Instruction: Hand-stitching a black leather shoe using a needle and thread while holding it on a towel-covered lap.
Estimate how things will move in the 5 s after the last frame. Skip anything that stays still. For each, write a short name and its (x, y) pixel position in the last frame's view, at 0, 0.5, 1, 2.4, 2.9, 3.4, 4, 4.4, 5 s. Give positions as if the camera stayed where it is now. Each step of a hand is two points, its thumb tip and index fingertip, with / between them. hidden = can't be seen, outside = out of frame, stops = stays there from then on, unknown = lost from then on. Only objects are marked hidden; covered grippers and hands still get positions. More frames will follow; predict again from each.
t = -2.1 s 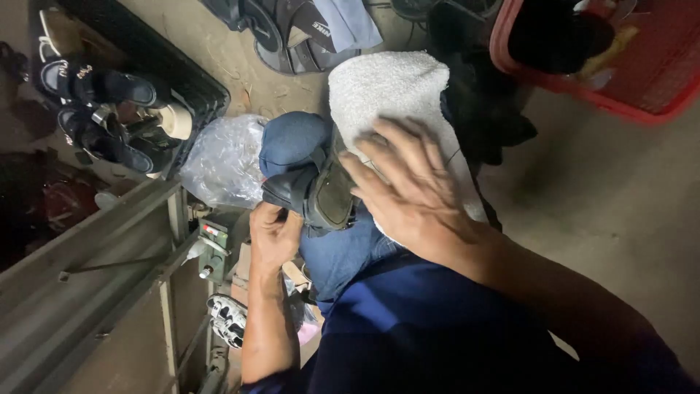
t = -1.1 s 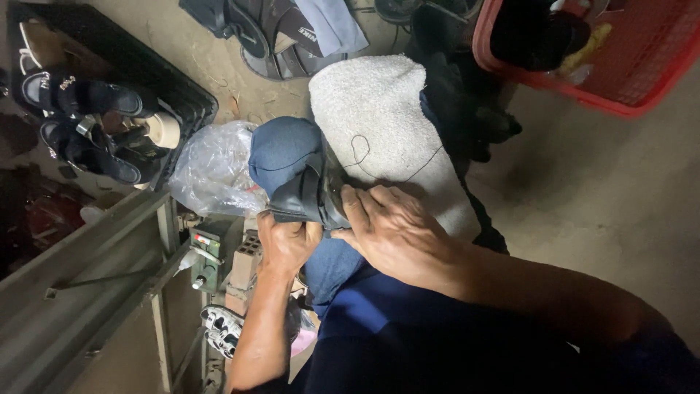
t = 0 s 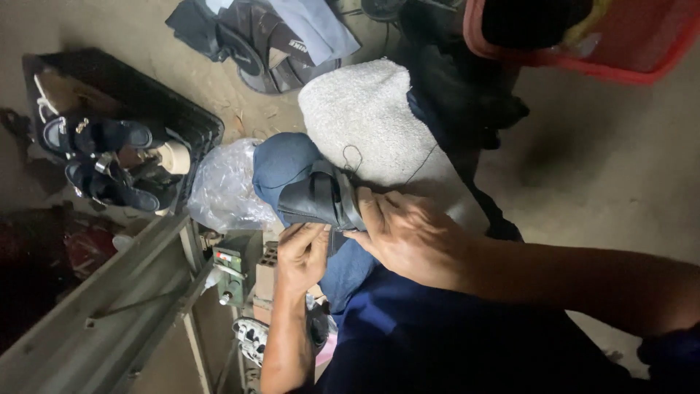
black leather shoe: (323, 199) (330, 189) (315, 203) (311, 216) (307, 221) (311, 233) (315, 230) (352, 191) (367, 193)
stitching awl needle: hidden hidden hidden hidden (278, 261) (294, 250) (303, 250) (320, 236) (371, 213)
black thread: (353, 160) (353, 160) (353, 160) (353, 211) (348, 211) hidden hidden hidden (385, 184)
left hand: (321, 227)/(333, 215) (327, 210)/(340, 199) (309, 226)/(305, 246) (316, 224)/(300, 260) (297, 245)/(292, 259) (311, 242)/(293, 259) (307, 248)/(310, 256) (326, 232)/(327, 233) (361, 212)/(364, 215)
right hand: (356, 233)/(360, 195) (359, 221)/(366, 178) (349, 225)/(358, 206) (351, 222)/(324, 201) (351, 219)/(334, 208) (382, 252)/(364, 262) (320, 256)/(327, 218) (412, 189)/(421, 175) (413, 198)/(411, 172)

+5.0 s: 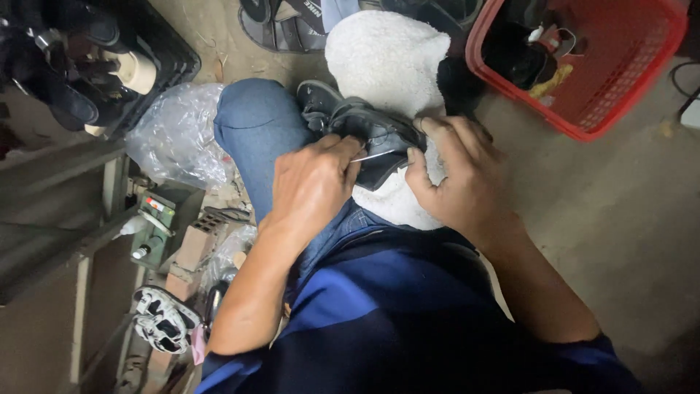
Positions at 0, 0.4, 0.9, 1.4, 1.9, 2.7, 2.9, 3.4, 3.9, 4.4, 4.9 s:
black leather shoe: (370, 134) (381, 135) (379, 139) (380, 131) (386, 130) (371, 137) (377, 130) (384, 126) (395, 119) (383, 121) (383, 123)
stitching awl needle: (365, 158) (336, 175) (324, 165) (342, 166) (352, 222) (364, 153) (360, 146) (363, 145) (355, 155) (389, 164) (389, 163)
left hand: (356, 154)/(358, 159) (350, 178)/(351, 176) (325, 154)/(326, 157) (355, 172)/(362, 164) (355, 207)/(321, 221) (359, 150)/(354, 149) (352, 150)/(361, 139) (351, 148)/(358, 133) (387, 161)/(382, 151) (342, 161)/(361, 143) (351, 163)/(356, 166)

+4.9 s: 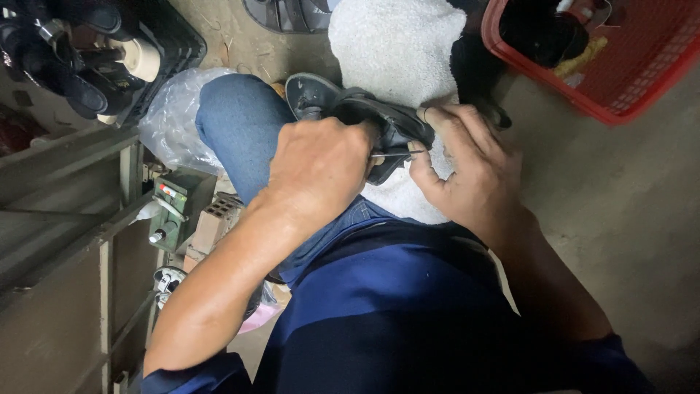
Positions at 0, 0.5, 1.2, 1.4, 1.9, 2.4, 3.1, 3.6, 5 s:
black leather shoe: (370, 118) (362, 124) (271, 156) (262, 161) (262, 161) (316, 151) (335, 144) (333, 148) (337, 123)
stitching awl needle: (389, 154) (334, 147) (237, 174) (217, 180) (176, 192) (326, 177) hidden hidden hidden
black thread: hidden hidden (394, 135) (435, 116) (419, 113) (394, 107) (439, 149) hidden (416, 156)
left hand: (349, 154)/(354, 158) (358, 162)/(355, 154) (228, 225)/(242, 243) (231, 239)/(246, 255) (188, 209)/(181, 194) (305, 209)/(317, 184) (344, 170)/(357, 138) (354, 192)/(369, 162) (329, 174)/(335, 170)
right hand: (422, 138)/(424, 112) (413, 140)/(425, 112) (383, 155)/(401, 141) (673, 22)/(650, 6) (318, 195)/(342, 140) (406, 144)/(409, 125) (416, 137)/(426, 132) (417, 122)/(438, 143) (384, 160)/(407, 140)

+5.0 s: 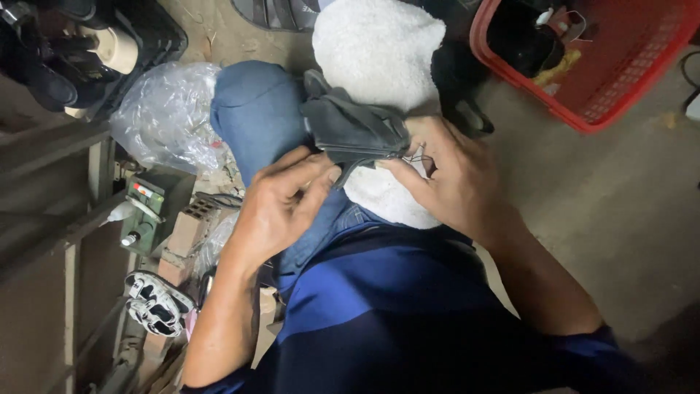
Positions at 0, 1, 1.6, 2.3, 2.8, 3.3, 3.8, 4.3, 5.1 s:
black leather shoe: (352, 126) (371, 94) (366, 92) (266, 128) (293, 131) (299, 137) (292, 130) (265, 109) (285, 151)
stitching awl needle: hidden hidden hidden hidden (343, 128) (349, 136) (338, 139) (241, 182) (271, 196)
black thread: (418, 160) hidden hidden (365, 109) (366, 133) (355, 128) (344, 128) (326, 137) (377, 179)
left hand: (333, 177)/(337, 173) (341, 159)/(326, 177) (358, 142)/(343, 167) (250, 158)/(257, 151) (306, 144)/(293, 165) (316, 156)/(300, 174) (306, 151)/(285, 173) (250, 176)/(250, 188) (291, 181)/(272, 146)
right hand: (386, 164)/(410, 144) (401, 144)/(413, 124) (397, 138)/(412, 110) (437, 97)/(451, 83) (391, 148)/(382, 140) (378, 146)/(363, 132) (359, 153)/(342, 118) (334, 140)/(326, 126) (414, 205)/(409, 212)

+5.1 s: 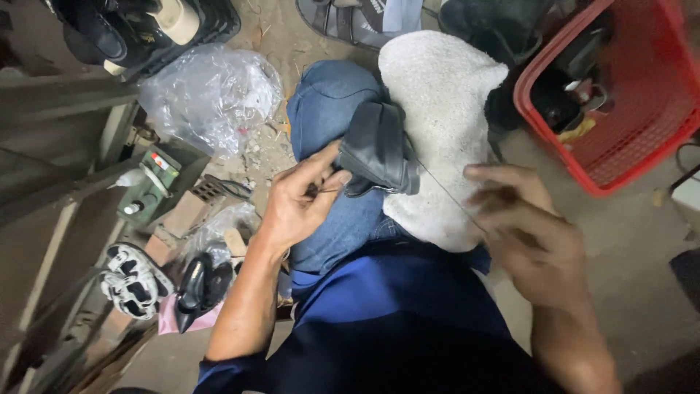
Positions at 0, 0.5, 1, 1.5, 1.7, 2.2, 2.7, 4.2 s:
black leather shoe: (378, 149) (422, 131) (431, 135) (437, 136) (434, 136) (437, 136) (439, 135) (386, 158)
stitching awl needle: (326, 189) (439, 163) (413, 166) (446, 162) (448, 163) (444, 184) (462, 166) (213, 173)
black thread: (446, 193) (449, 171) (453, 148) hidden hidden hidden hidden (448, 156)
left hand: (346, 180)/(340, 142) (408, 150)/(458, 118) (419, 153)/(433, 140) (438, 161)/(448, 150) (443, 170)/(446, 158) (448, 178)/(466, 162) (445, 144)/(446, 148) (235, 166)/(213, 169)
right hand: (478, 224)/(474, 229) (454, 170)/(480, 135) (488, 181)/(496, 139) (488, 179)/(493, 142) (488, 179)/(495, 141) (488, 179)/(495, 141) (487, 178)/(493, 140) (433, 193)/(471, 168)

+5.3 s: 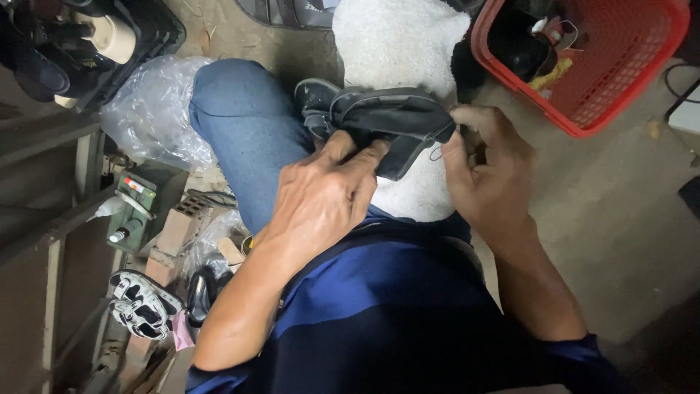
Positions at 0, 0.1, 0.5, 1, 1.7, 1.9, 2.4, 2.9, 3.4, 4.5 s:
black leather shoe: (378, 120) (381, 120) (379, 119) (374, 120) (375, 121) (375, 121) (377, 120) (362, 127) (363, 126) (318, 130)
left hand: (368, 168)/(383, 141) (370, 167)/(389, 142) (378, 167)/(393, 137) (377, 169)/(390, 138) (377, 163)/(390, 133) (379, 162)/(391, 134) (350, 157)/(375, 133) (344, 149)/(361, 147) (347, 145)/(349, 157) (298, 149)/(298, 158)
right hand: (454, 131)/(453, 116) (455, 127)/(455, 115) (452, 125)/(455, 116) (437, 136)/(451, 118) (429, 135)/(453, 145) (429, 137)/(448, 144) (401, 141)/(423, 129) (388, 139)/(415, 135) (407, 125)/(424, 110) (357, 144)/(373, 102)

